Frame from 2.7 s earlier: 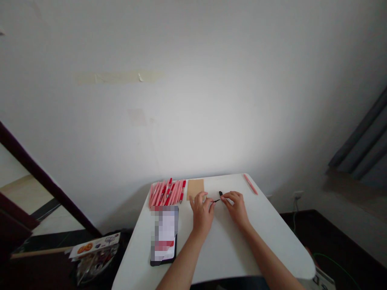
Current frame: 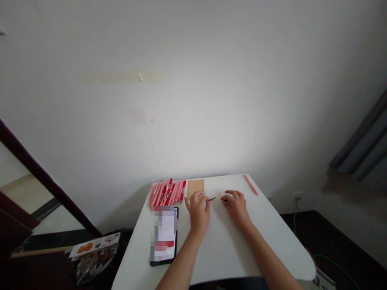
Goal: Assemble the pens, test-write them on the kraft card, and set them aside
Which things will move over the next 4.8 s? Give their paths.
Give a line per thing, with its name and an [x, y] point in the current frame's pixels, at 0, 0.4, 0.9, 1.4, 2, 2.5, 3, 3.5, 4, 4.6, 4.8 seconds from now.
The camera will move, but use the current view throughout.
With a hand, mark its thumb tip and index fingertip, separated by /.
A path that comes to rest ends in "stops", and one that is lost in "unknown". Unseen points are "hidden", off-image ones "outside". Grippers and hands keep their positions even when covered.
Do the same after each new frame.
right hand: [225, 202]/[221, 200] [226, 198]/[222, 196] [224, 199]/[220, 197] [222, 201]/[218, 198] [221, 202]/[217, 199] [223, 199]/[220, 196] [226, 195]/[225, 192] [225, 196]/[224, 193] [226, 195]/[226, 193] [225, 197]/[223, 194] [224, 200]/[220, 198]

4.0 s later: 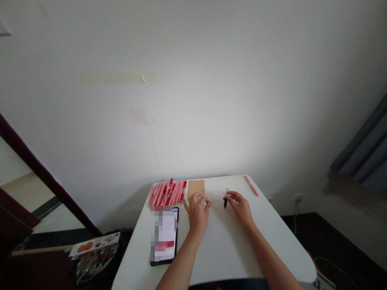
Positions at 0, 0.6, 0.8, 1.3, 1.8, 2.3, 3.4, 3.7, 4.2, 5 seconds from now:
thin black ink refill: [206, 205] [206, 204] [206, 204] [206, 203] [206, 203] [207, 202] [209, 203] [210, 201] [216, 203] [216, 202]
clear and black pen barrel: [226, 201] [226, 196] [224, 200] [221, 198] stops
right hand: [227, 196]/[227, 193] [225, 198]/[223, 195] [224, 200]/[220, 198] [223, 204]/[217, 202] [222, 204]/[217, 202] [224, 201]/[221, 198] [227, 200]/[224, 198] [228, 199]/[224, 197] [221, 203]/[218, 200] [221, 202]/[219, 199]

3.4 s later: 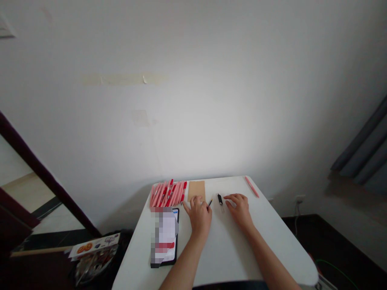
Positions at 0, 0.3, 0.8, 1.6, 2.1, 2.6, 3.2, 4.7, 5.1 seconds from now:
thin black ink refill: [210, 204] [210, 202] [216, 204] [217, 203] [218, 204] [220, 201] [223, 200] [222, 200] [220, 203]
right hand: [228, 201]/[224, 199] [229, 200]/[224, 198] [222, 204]/[218, 201] [222, 203]/[219, 200] [220, 204]/[219, 203] [224, 201]/[222, 200] [225, 200]/[224, 200] [225, 201]/[223, 200] [223, 203]/[221, 202]

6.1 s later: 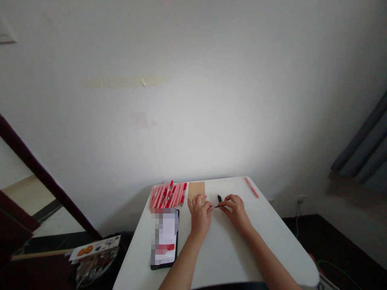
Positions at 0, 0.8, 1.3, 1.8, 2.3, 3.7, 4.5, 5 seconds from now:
small black pen tip piece: hidden hidden [198, 206] [200, 204] [205, 203] [211, 207] [210, 206] [208, 205]
left hand: [211, 207]/[212, 208] [204, 204]/[203, 201] [198, 206]/[196, 204] [201, 204]/[200, 203] [206, 205]/[206, 202] [211, 209]/[213, 207] [210, 208]/[211, 205] [209, 207]/[210, 204]

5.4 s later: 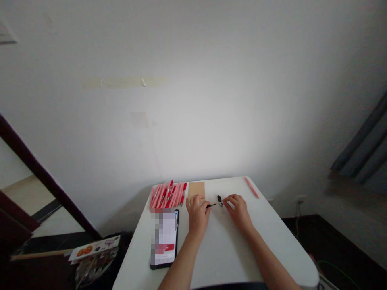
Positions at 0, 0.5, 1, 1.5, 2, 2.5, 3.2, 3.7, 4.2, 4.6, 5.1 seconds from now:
clear and black pen barrel: [220, 200] [220, 200] [220, 200] [219, 199] [228, 200] [228, 198] [227, 200] [225, 203] stops

